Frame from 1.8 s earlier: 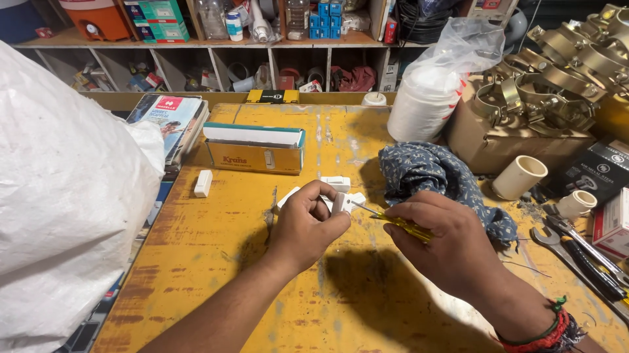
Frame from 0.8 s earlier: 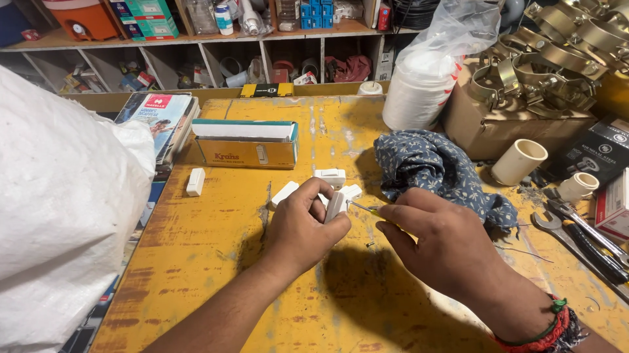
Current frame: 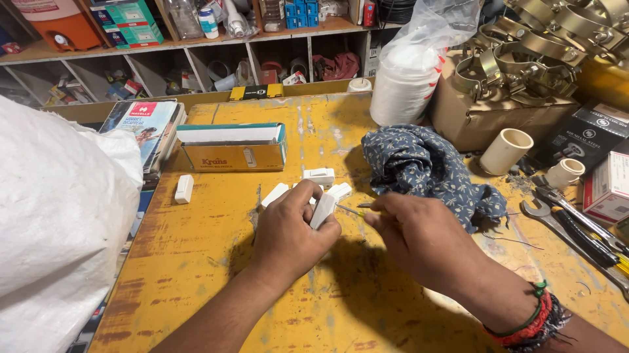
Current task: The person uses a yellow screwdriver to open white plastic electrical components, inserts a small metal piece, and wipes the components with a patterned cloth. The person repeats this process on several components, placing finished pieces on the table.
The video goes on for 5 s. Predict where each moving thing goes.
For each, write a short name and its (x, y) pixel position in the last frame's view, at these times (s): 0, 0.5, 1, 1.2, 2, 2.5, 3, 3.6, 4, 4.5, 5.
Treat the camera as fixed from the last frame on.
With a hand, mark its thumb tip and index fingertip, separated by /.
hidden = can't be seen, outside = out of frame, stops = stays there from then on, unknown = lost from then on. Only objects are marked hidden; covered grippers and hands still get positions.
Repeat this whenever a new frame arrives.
yellow screwdriver: (375, 222) (380, 221) (387, 222) (380, 221) (382, 224) (365, 238) (399, 197) (401, 207) (396, 205) (393, 219) (385, 206)
white plastic electrical component: (322, 211) (326, 210) (326, 210) (326, 210) (325, 208) (321, 179) (321, 185) (348, 201) (352, 203) (358, 207) (350, 207)
small metal piece: hidden hidden hidden hidden hidden hidden (363, 204) (361, 219) (363, 220) hidden hidden
left hand: (329, 216)/(319, 201) (331, 218)/(323, 203) (331, 217)/(321, 202) (332, 218)/(323, 202) (331, 214)/(323, 199) (308, 180)/(313, 171) (314, 199)/(327, 174) (345, 215)/(353, 196) (348, 217)/(357, 196) (353, 214)/(361, 200) (344, 211)/(354, 198)
right hand: (369, 218)/(382, 221) (370, 218)/(390, 222) (370, 230)/(382, 214) (372, 219)/(384, 221) (374, 215)/(388, 242) (364, 246)/(354, 234) (377, 219)/(369, 211) (372, 225)/(376, 209) (372, 226)/(372, 214) (368, 236)/(366, 171) (365, 232)/(368, 179)

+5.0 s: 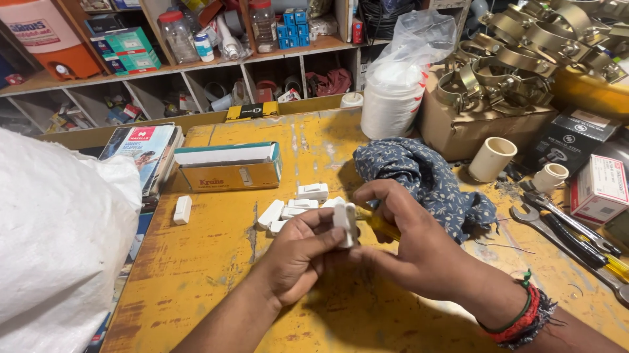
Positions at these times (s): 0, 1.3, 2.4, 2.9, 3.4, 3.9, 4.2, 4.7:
yellow screwdriver: (378, 224) (387, 213) (382, 235) (382, 241) (385, 237) (388, 239) stops
white plastic electrical component: (345, 226) (332, 216) (351, 229) (349, 234) stops
left hand: (340, 229)/(349, 216) (327, 219)/(331, 196) (344, 234)/(348, 214) (338, 227)/(343, 222) (341, 239)/(345, 220) (344, 241)/(349, 219) (344, 242)/(343, 218) (344, 244)/(341, 223)
right hand: (360, 250)/(361, 198) (390, 224)/(385, 219) (356, 256)/(356, 203) (358, 263)/(354, 210) (358, 260)/(357, 208) (359, 259)/(357, 209) (359, 261)/(357, 211) (363, 264)/(357, 213)

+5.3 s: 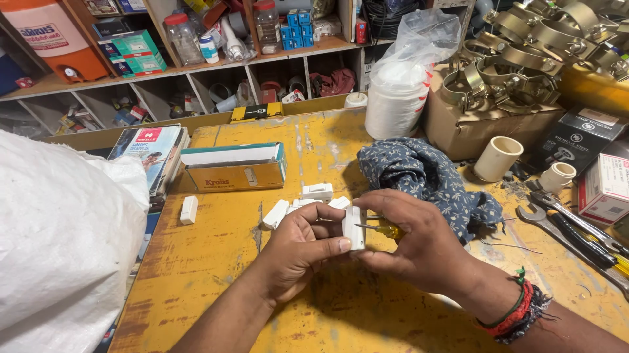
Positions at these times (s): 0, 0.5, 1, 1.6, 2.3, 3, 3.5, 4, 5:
yellow screwdriver: (391, 230) (381, 238) (372, 236) (361, 234) (356, 236) (369, 245) (353, 240) (375, 233) (365, 231)
white plastic electrical component: (354, 228) (354, 232) (329, 222) (300, 205) (309, 209) (315, 211) (318, 211) (308, 206) (317, 210)
left hand: (345, 240)/(344, 216) (351, 242)/(350, 226) (332, 224)/(326, 212) (303, 203)/(293, 195) (316, 209)/(305, 203) (322, 212)/(310, 201) (325, 216)/(313, 202) (312, 202)/(298, 199) (311, 200)/(307, 199)
right hand: (363, 256)/(359, 205) (362, 263)/(355, 211) (352, 254)/(360, 202) (361, 242)/(353, 229) (360, 244)/(356, 231) (349, 252)/(364, 237) (356, 248)/(372, 254) (365, 230)/(370, 228) (367, 242)/(365, 238)

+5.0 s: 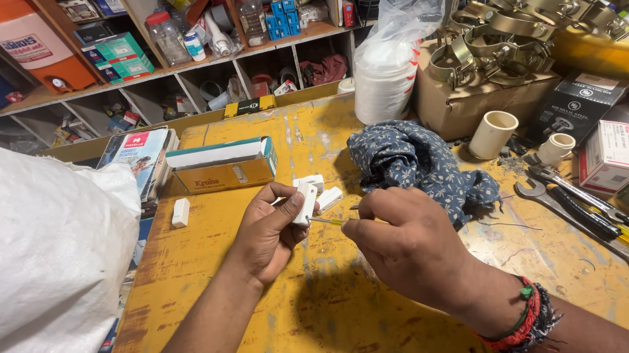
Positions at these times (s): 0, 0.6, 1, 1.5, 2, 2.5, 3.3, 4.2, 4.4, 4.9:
yellow screwdriver: (349, 225) (350, 224) (351, 226) (367, 209) (369, 216) (362, 210) (381, 204) (374, 199) (374, 199) (380, 200)
white plastic electrical component: (305, 205) (306, 206) (306, 205) (307, 209) (311, 210) (312, 213) (318, 222) stops
left hand: (297, 195)/(294, 195) (305, 200)/(296, 195) (305, 198)/(297, 194) (294, 195)/(314, 190) (301, 200)/(317, 190) (309, 208)/(318, 194) (317, 210)/(326, 203) (316, 210)/(325, 210) stops
right hand: (353, 236)/(349, 233) (353, 236)/(350, 229) (350, 228)/(354, 226) (363, 219)/(359, 204) (357, 224)/(358, 210) (362, 215)/(372, 220) (376, 205)/(380, 191) (377, 193)/(380, 178) (379, 198)/(380, 179) (384, 195)/(382, 178)

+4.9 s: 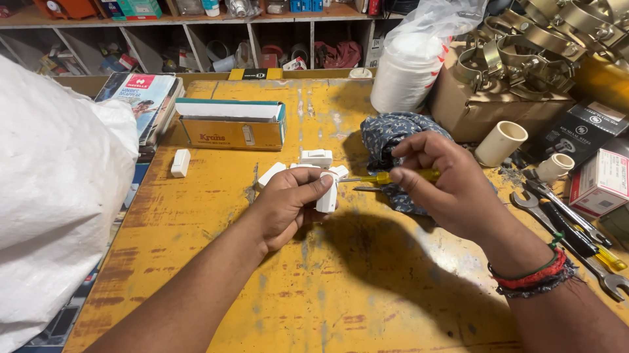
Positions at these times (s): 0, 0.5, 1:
left hand: (326, 177)/(334, 180) (326, 178)/(337, 177) (316, 165)/(330, 165)
right hand: (397, 173)/(397, 157) (393, 176)/(397, 164) (391, 189)/(394, 185)

